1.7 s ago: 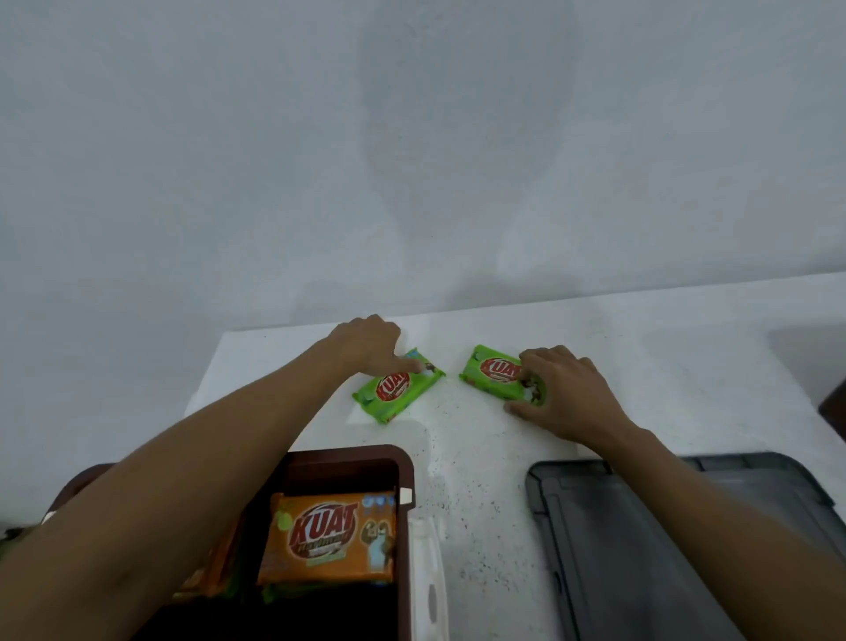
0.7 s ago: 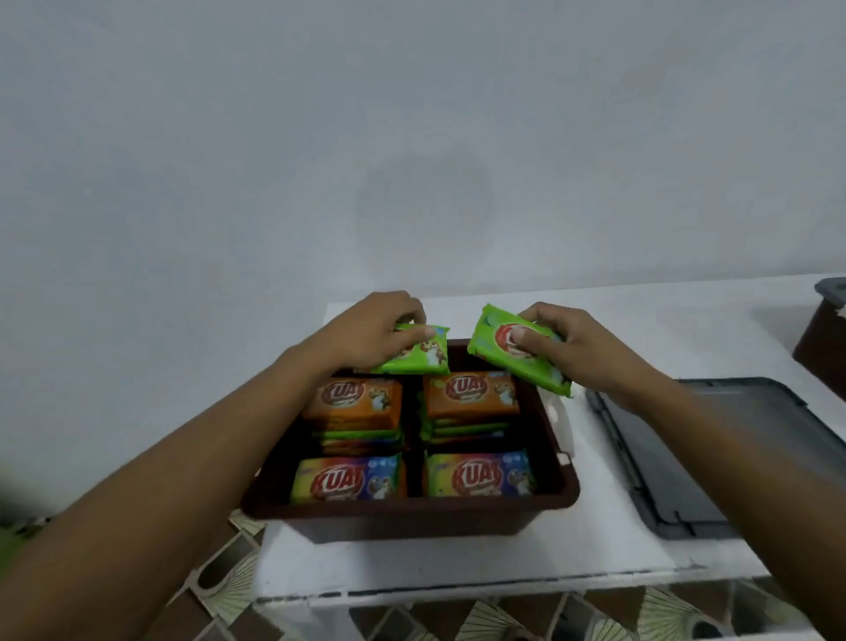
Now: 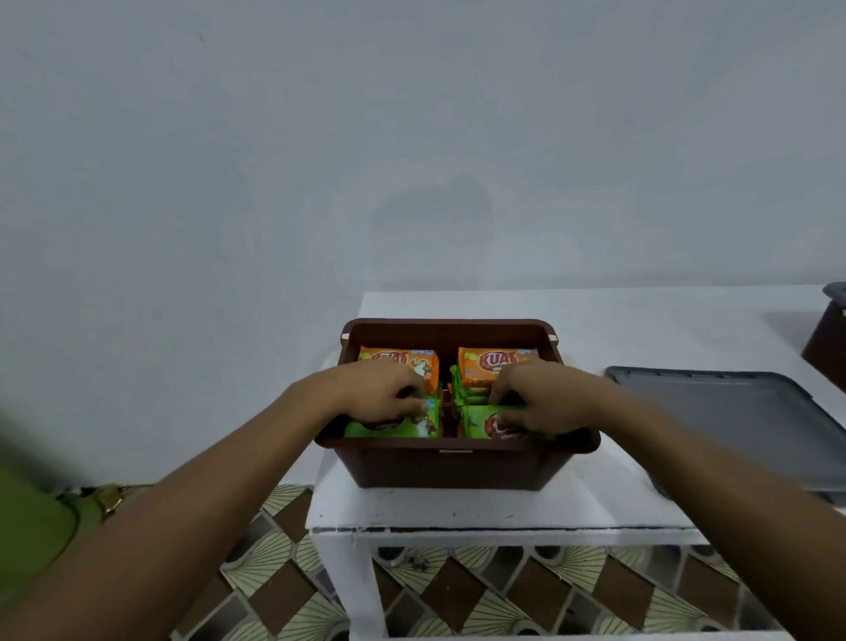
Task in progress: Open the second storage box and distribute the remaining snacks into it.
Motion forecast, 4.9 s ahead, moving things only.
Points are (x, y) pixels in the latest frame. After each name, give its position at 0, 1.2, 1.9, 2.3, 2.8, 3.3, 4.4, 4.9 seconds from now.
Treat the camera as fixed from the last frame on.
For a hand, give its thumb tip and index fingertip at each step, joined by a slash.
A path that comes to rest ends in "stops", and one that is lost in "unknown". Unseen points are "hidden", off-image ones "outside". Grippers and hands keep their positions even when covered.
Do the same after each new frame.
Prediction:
green snack packet: (393, 420) (387, 428) (488, 397) stops
green snack packet: (509, 423) (508, 429) (605, 402) stops
brown storage box with label: (452, 412) (452, 412) (452, 412) (452, 412) (452, 412) (452, 412) (554, 391) (585, 410)
left hand: (428, 404)/(421, 406) (437, 400)/(437, 422) (410, 373)/(418, 366) (421, 395)/(447, 375) (419, 395)/(442, 369) (409, 384)/(420, 350) (479, 320)/(472, 304) (621, 347)/(614, 326)
right hand: (494, 414)/(483, 400) (484, 417)/(479, 408) (463, 390)/(457, 391) (486, 385)/(445, 373) (476, 384)/(457, 368) (469, 395)/(439, 383) (646, 356)/(625, 318) (713, 410)/(713, 385)

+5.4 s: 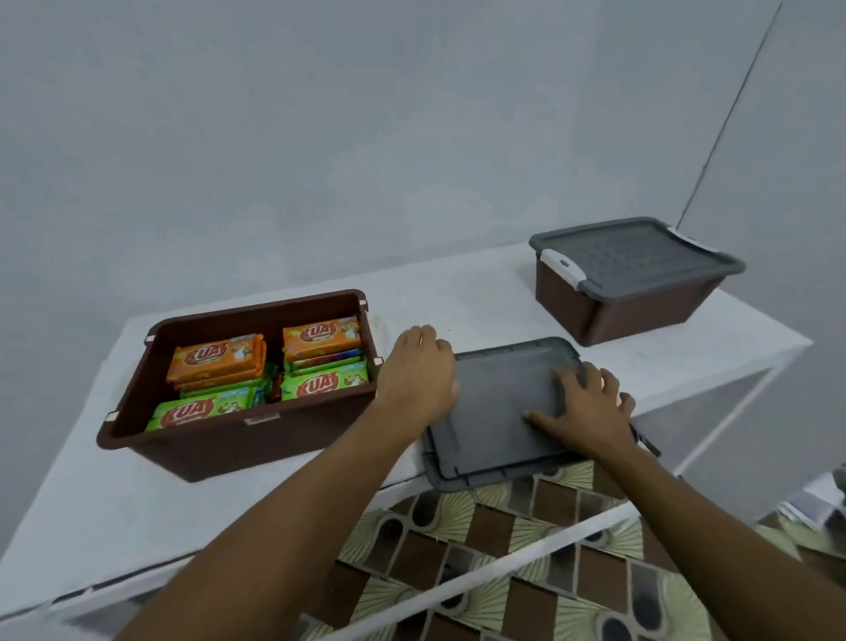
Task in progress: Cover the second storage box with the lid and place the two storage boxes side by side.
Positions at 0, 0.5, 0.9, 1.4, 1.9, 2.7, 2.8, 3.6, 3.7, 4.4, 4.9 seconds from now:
brown storage box with label: (249, 390) (249, 390) (249, 390) (249, 390) (249, 390) (249, 390) (249, 390) (303, 384) (329, 375) (368, 374) (371, 352)
gray plastic lid: (518, 410) (497, 368) (461, 294) (311, 231) (280, 349) (284, 354) (283, 355) (326, 333) (345, 326) (357, 324) (358, 303)
left hand: (452, 375)/(436, 348) (500, 380)/(459, 329) (413, 235)/(361, 210) (40, 189)/(131, 225) (159, 366)/(121, 338) (171, 370)/(150, 346) (157, 362)/(148, 342) (213, 335)/(196, 315) (248, 328)/(227, 307) (310, 303)/(281, 290) (286, 297)/(275, 294)
right hand: (525, 411)/(557, 371) (556, 353)/(587, 339) (561, 291)/(575, 275) (472, 191)/(424, 224) (360, 328)/(371, 295) (348, 317)/(360, 309) (353, 306)/(354, 315) (403, 303)/(406, 294) (420, 298)/(422, 289) (397, 291)/(404, 276) (424, 287)/(420, 282)

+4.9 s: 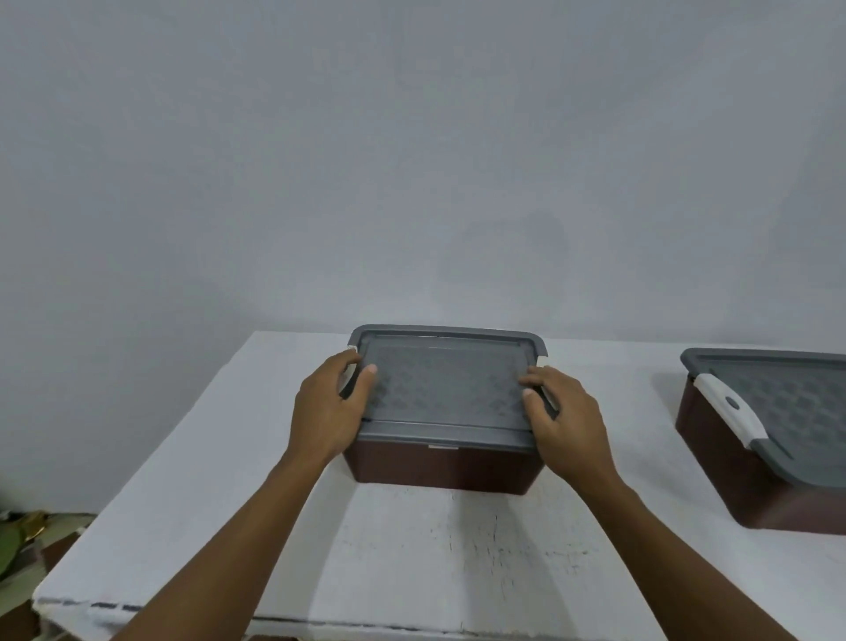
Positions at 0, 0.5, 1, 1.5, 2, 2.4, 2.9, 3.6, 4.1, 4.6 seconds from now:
brown storage box with label: (443, 453) (458, 357) (460, 352) stops
gray plastic lid: (447, 383) (459, 312) stops
brown storage box: (780, 478) (780, 478) (780, 478) (780, 478) (813, 498) (699, 487) (688, 486) (688, 486) (688, 486) (708, 491)
gray patterned plastic lid: (796, 410) (796, 410) (796, 410) (796, 410) (792, 423) (666, 415) (642, 405) (648, 409) (646, 411) (669, 413)
left hand: (370, 366)/(364, 357) (403, 304)/(399, 309) (417, 297)/(413, 309) (615, 381)/(594, 353) (742, 408)/(700, 379) (586, 382)/(591, 385) (541, 363)/(531, 353) (580, 384)/(566, 400) (575, 391)/(556, 386) (667, 412)/(577, 370)
right hand: (526, 390)/(522, 381) (525, 317)/(515, 315) (522, 318)/(520, 313) (763, 374)/(754, 357) outside (828, 404)/(821, 382) (829, 386)/(801, 383) (792, 403)/(779, 409) (787, 405)/(803, 398) (782, 420)/(789, 390)

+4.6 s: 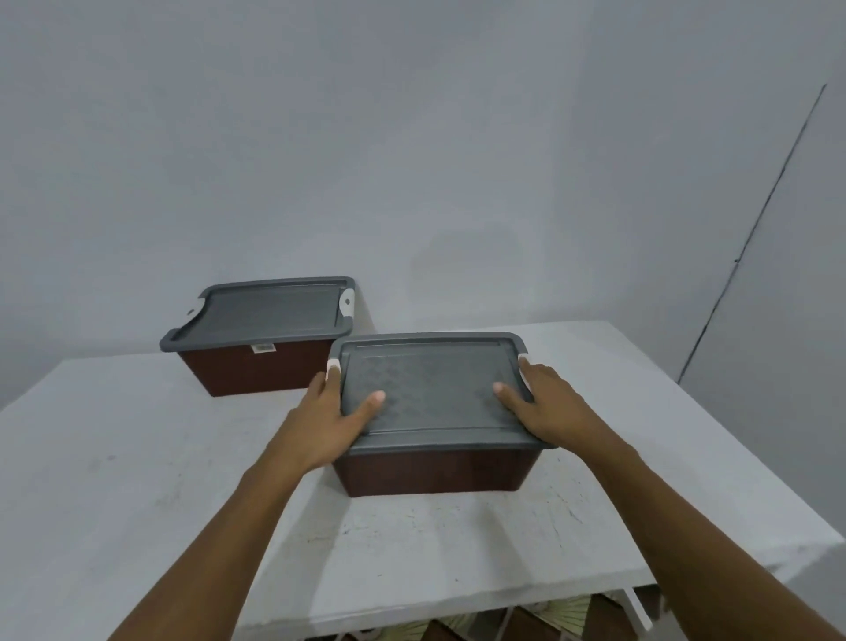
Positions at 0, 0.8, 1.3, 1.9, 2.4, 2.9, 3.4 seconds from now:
brown storage box: (434, 455) (472, 432) (466, 417) (437, 353) (434, 344) (432, 344) (428, 338)
gray patterned plastic lid: (432, 390) (471, 376) (468, 365) (439, 314) (433, 305) (429, 303) (424, 296)
left hand: (382, 389)/(337, 360) (430, 383)/(411, 370) (388, 368)/(381, 348) (399, 342)/(370, 319) (371, 329)/(350, 297) (367, 328)/(352, 301) (350, 331)/(347, 308)
right hand: (494, 383)/(521, 357) (564, 373)/(567, 366) (554, 365)/(560, 348) (510, 317)/(515, 305) (496, 299)/(506, 303) (502, 297)/(504, 301) (409, 355)/(424, 317)

